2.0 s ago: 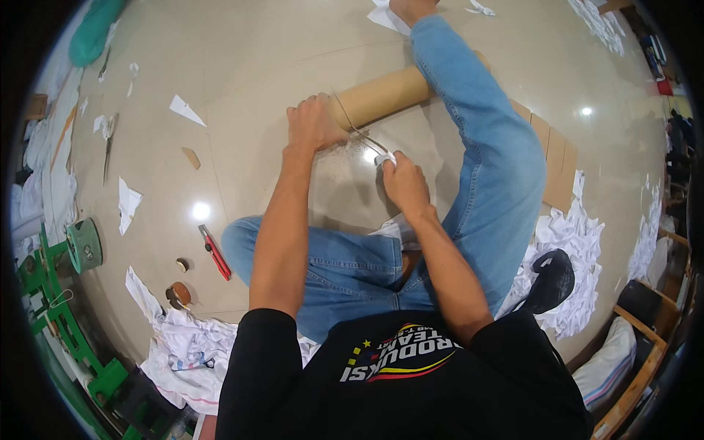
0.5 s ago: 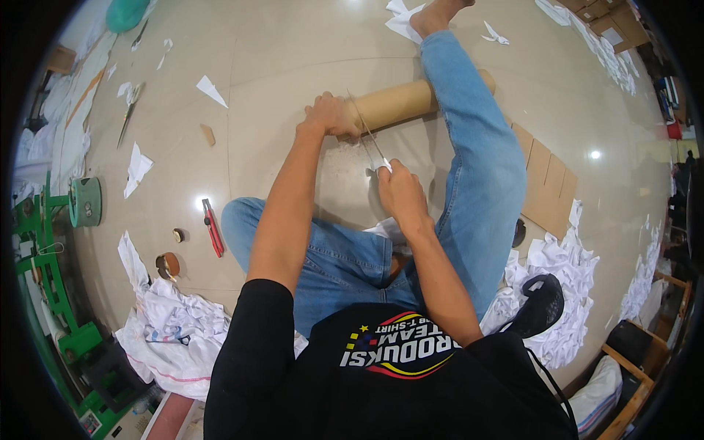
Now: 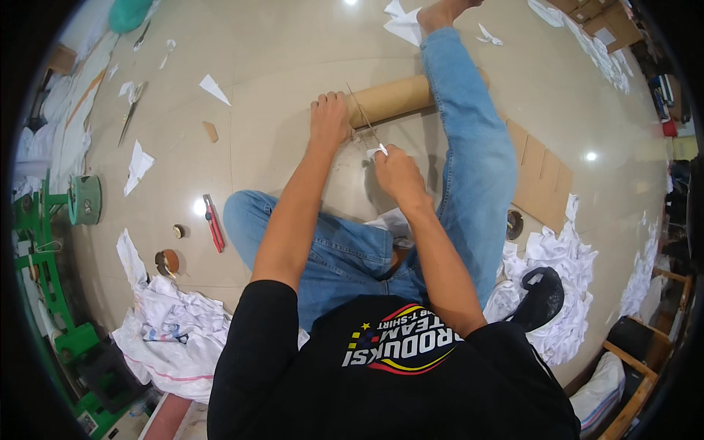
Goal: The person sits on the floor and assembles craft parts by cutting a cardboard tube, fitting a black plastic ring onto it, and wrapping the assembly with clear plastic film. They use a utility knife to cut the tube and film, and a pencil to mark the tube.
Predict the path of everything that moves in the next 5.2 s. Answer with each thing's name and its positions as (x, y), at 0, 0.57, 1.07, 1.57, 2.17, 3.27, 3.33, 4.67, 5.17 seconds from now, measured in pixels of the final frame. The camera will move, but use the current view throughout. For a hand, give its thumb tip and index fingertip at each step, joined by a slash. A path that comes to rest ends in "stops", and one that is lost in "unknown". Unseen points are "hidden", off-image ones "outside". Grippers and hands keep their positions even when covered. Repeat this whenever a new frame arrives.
orange saw blade with white cloth grip: (371, 128) (366, 121) (363, 115) (358, 106) (358, 109) (360, 115) (359, 113) (372, 135) (365, 123)
left hand: (346, 129)/(339, 105) (352, 135)/(338, 108) (353, 133)/(339, 109) (355, 129)/(344, 113) (353, 129)/(342, 117) (351, 133)/(342, 119) (351, 132)/(342, 117) (343, 124)/(338, 109) (346, 122)/(337, 105)
right hand: (379, 154)/(385, 161) (377, 150)/(382, 155) (377, 143)/(382, 150) (367, 127)/(374, 131) (368, 130)/(373, 138) (366, 129)/(371, 137) (369, 131)/(374, 138) (382, 156)/(386, 165) (372, 142)/(377, 149)

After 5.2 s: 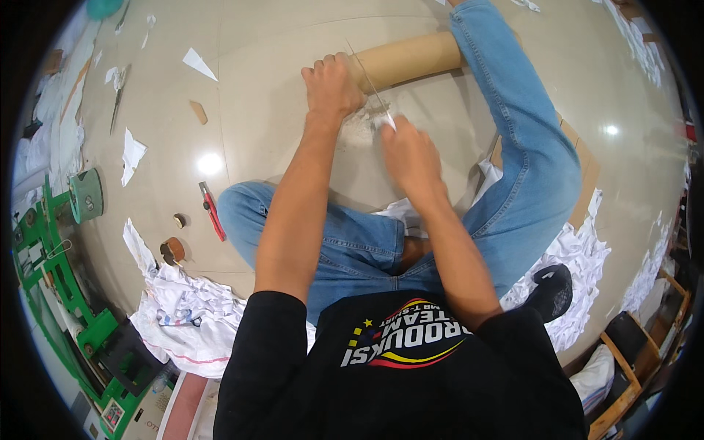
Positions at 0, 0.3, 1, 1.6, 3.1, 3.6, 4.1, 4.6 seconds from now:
long cardboard tube: (416, 57) (418, 61) (416, 58) (401, 58) (417, 55) (431, 52) (427, 45) (437, 32)
short cardboard ring: hidden hidden hidden hidden (343, 72) (344, 68) (321, 64) (312, 95)
orange saw blade with white cloth grip: (377, 96) (371, 77) (437, 148) hidden (437, 165) stops
left hand: (355, 91)/(344, 72) (361, 95)/(346, 74) (366, 92)/(332, 52) (349, 75)/(343, 67) (366, 75)/(359, 67) (366, 72)/(354, 66) (324, 49)/(327, 55) (275, 92)/(298, 80)
right hand: (385, 122)/(391, 128) (382, 107)/(390, 116) (453, 172)/(457, 168) (407, 130)/(424, 114) (398, 84)/(388, 41) (389, 84)/(387, 47) (375, 65)/(378, 27) (372, 72)/(387, 41)

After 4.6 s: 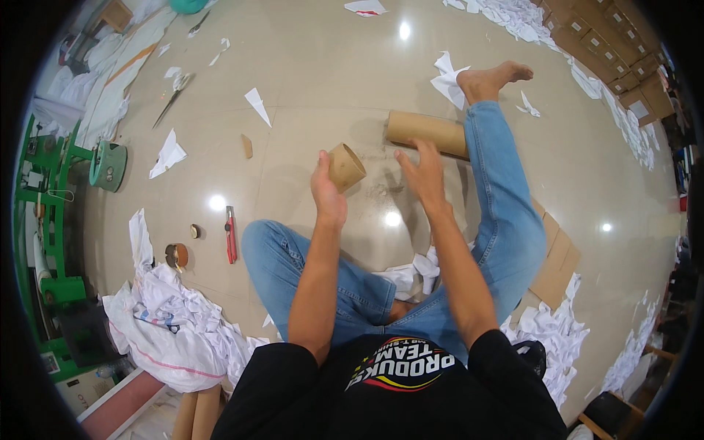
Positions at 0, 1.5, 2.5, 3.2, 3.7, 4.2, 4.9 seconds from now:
short cardboard ring: (345, 166) (407, 228) (415, 224) (425, 165) (435, 148) (449, 164) (445, 174)
left hand: (320, 155)/(337, 151) (407, 246)/(394, 206) (425, 234)/(417, 206) (426, 189)/(409, 143) (444, 164)/(407, 119) (456, 178)/(418, 135) (389, 200)/(349, 170)
right hand: (395, 158)/(410, 136) (437, 221)/(444, 220) (413, 188)/(422, 166) (492, 207)/(484, 197) (481, 204)/(479, 195) (473, 175)/(446, 166) (438, 184)/(478, 156)

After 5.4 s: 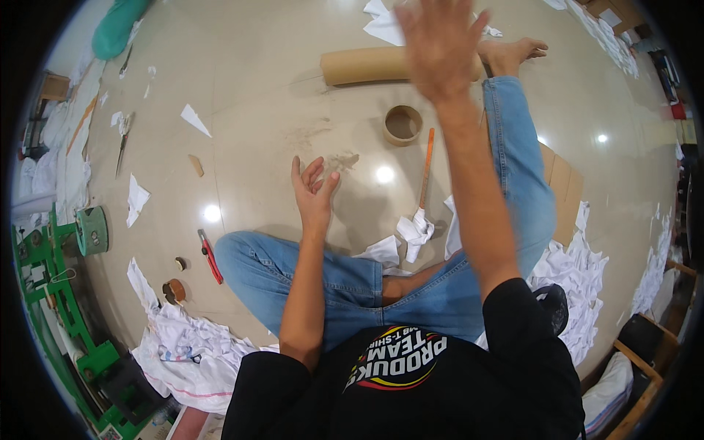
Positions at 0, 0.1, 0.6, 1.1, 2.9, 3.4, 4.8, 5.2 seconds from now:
short cardboard ring: (403, 124) (403, 124) (403, 124) (415, 121) (400, 109) (401, 115) (394, 117) (394, 117)
left hand: (336, 174)/(296, 159) (342, 173)/(303, 157) (372, 164)/(327, 136) (421, 136)/(396, 90) (395, 129)/(372, 86) (389, 140)/(392, 78) (366, 177)/(366, 144) (337, 140)/(320, 114)
right hand: (387, 19)/outside (384, 92)/(389, 67) (465, 99)/(462, 94) (436, 165)/(442, 162) (452, 162)/(453, 156) (455, 159)/(455, 153) (426, 172)/(428, 163) (428, 169)/(429, 161)

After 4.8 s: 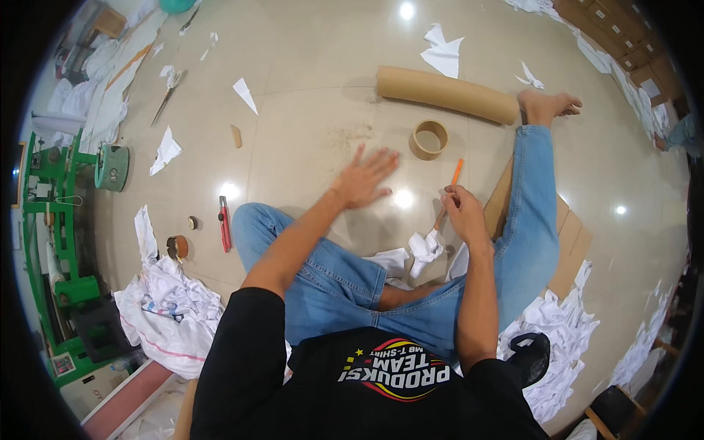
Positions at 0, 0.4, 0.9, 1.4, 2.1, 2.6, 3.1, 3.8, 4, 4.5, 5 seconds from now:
left hand: (389, 191)/(396, 160) (371, 150)/(361, 123) (387, 105)/(361, 87) (359, 156)/(323, 150) (246, 155)/(241, 155) (204, 184)/(233, 151) (245, 116)/(246, 124) (267, 132)/(252, 128) (256, 136)/(256, 133) (281, 152)/(277, 153) (285, 149)/(284, 152)
right hand: (445, 198)/(448, 191) (448, 195)/(450, 189) (444, 198)/(447, 191) (430, 195)/(434, 182) (322, 170)/(357, 142) (254, 126)/(268, 116) (253, 93)/(243, 116) (285, 80)/(290, 80) (371, 140)/(379, 121) (441, 222)/(449, 235) (433, 255)/(433, 247)

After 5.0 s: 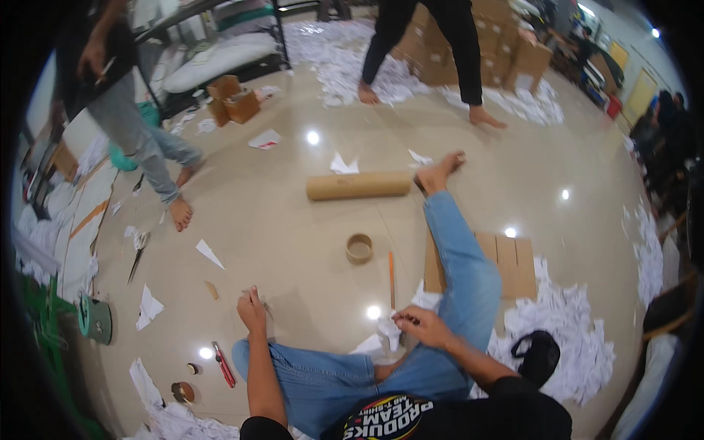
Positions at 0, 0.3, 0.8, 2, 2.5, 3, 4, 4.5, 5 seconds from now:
short cardboard ring: (360, 247) (360, 247) (360, 247) (349, 259) (354, 256) (354, 256) (354, 256) (344, 245) (325, 239)
dark brown tape-wrapped ring: hidden hidden hidden (512, 291) (428, 245) (285, 280) (194, 323) stops
left hand: (254, 293)/(253, 296) (261, 295)/(251, 281) (343, 272)/(328, 248) (357, 278)/(327, 248) (393, 288)/(360, 244) (304, 293)/(277, 267) (276, 272)/(247, 255) (351, 258)/(320, 225) (318, 252)/(294, 229)
right hand: (399, 326)/(396, 321) (445, 299)/(446, 297) (479, 280)/(487, 266) (504, 297)/(517, 279) (434, 250)/(446, 217) (283, 298)/(274, 252) (389, 297)/(404, 293) (385, 301)/(393, 297) (387, 298)/(384, 298)

